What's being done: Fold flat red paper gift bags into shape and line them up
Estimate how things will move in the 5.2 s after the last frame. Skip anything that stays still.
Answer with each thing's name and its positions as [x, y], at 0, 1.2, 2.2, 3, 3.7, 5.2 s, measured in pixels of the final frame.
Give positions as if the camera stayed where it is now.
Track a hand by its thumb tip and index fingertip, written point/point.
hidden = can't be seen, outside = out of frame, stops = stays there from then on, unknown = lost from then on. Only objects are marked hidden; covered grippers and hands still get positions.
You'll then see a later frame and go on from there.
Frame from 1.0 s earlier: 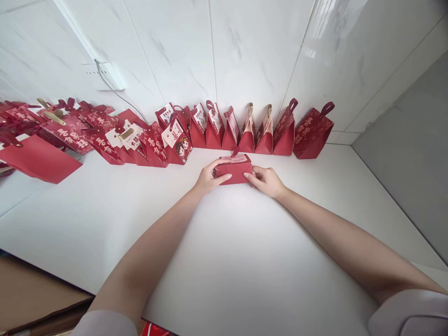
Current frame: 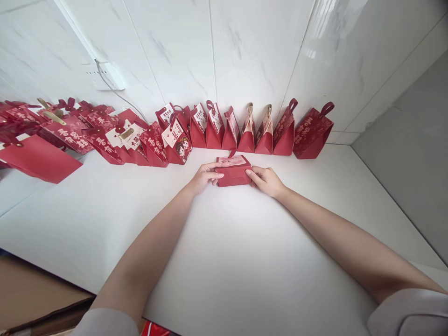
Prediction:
red gift bag with pink wedding card: [233, 172] [230, 155] [238, 180] [240, 184] [253, 201] [257, 196]
left hand: [224, 176]/[228, 166] [222, 170]/[216, 151] [223, 167]/[229, 172] [224, 168]/[219, 179] [240, 183]/[245, 188] [278, 220]/[251, 140]
right hand: [247, 172]/[253, 182] [249, 172]/[250, 172] [260, 168]/[249, 145] [264, 184]/[269, 178] [253, 169]/[256, 158] [251, 157]/[252, 159]

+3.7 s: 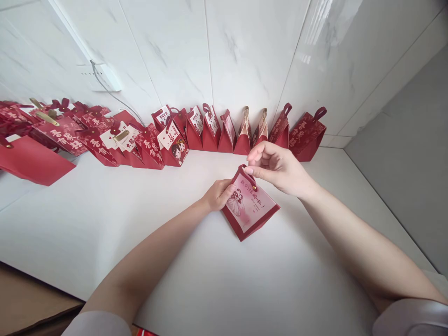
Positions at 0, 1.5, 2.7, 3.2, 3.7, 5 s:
red gift bag with pink wedding card: [248, 204] [251, 200] [247, 198] [229, 192] [222, 189] [223, 189]
left hand: [235, 186]/[241, 191] [271, 224]/[245, 145] [258, 223]/[249, 149] [221, 186]/[239, 167] [225, 170]/[228, 170] [226, 171]/[227, 175]
right hand: [247, 173]/[251, 162] [246, 161]/[247, 163] [249, 159]/[250, 163] [247, 160]/[244, 163] [241, 171]/[238, 167] [240, 172]/[239, 178]

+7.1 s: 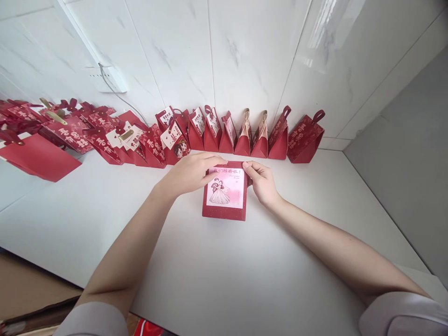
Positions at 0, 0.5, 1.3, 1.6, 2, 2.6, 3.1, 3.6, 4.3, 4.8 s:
left hand: [218, 171]/[228, 165] [219, 169]/[220, 167] [220, 169]/[224, 167] [222, 173]/[226, 172] [221, 170]/[229, 169] [216, 169]/[230, 166] [221, 170]/[232, 168] [225, 173]/[230, 174] [227, 183]/[223, 193] [225, 182]/[217, 192]
right hand: [243, 163]/[242, 174] [242, 165]/[241, 176] [241, 167]/[239, 175] [233, 177]/[232, 171] [234, 174]/[234, 169] [237, 173]/[235, 168] [239, 171]/[236, 170] [245, 173]/[234, 177] [232, 185]/[234, 184] [231, 184]/[235, 185]

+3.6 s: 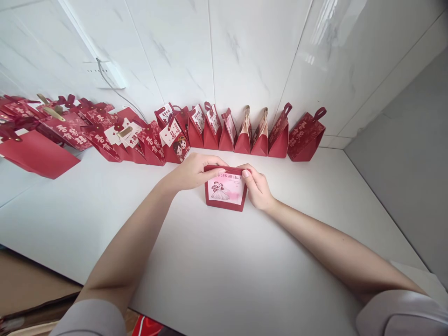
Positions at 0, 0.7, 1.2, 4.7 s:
red gift bag with pink wedding card: [226, 189] [229, 195] [228, 196] outside
left hand: [224, 171]/[229, 172] [226, 180]/[222, 190] [224, 179]/[215, 190] outside
right hand: [244, 171]/[233, 174] [231, 183]/[233, 182] [230, 182]/[234, 183] [203, 299]/[209, 312]

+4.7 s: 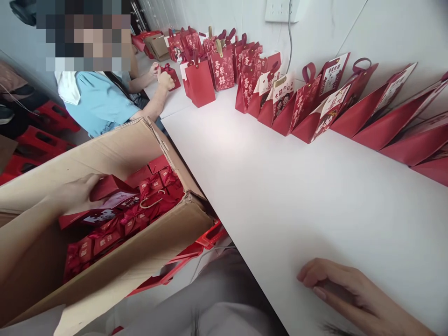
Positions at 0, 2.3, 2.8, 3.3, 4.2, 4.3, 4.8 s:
red gift bag with pink wedding card: [113, 191] hidden [151, 155] [151, 155] hidden hidden hidden
right hand: [314, 283]/[309, 295] [311, 277]/[304, 286] [312, 275]/[304, 279] [311, 275]/[302, 274] unknown

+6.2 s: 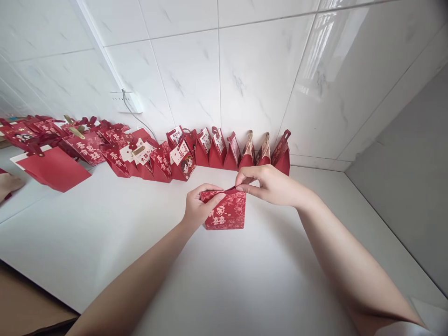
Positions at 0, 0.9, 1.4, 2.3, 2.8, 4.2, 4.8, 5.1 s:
red floral gift bag with gold characters: [226, 210] [226, 211] [225, 205] [230, 212] [230, 212] [229, 211] [219, 180] [221, 179]
left hand: [222, 194]/[219, 192] [223, 194]/[218, 197] [219, 192]/[211, 177] [226, 198]/[224, 198] [226, 198]/[224, 199] [223, 195]/[226, 192] [207, 184]/[208, 175] [208, 184]/[212, 177]
right hand: [242, 188]/[241, 191] [247, 197]/[248, 196] [238, 198]/[243, 195] [232, 195]/[228, 190] [237, 192]/[227, 190] [236, 196]/[239, 198] [225, 188]/[234, 171] [231, 184]/[233, 170]

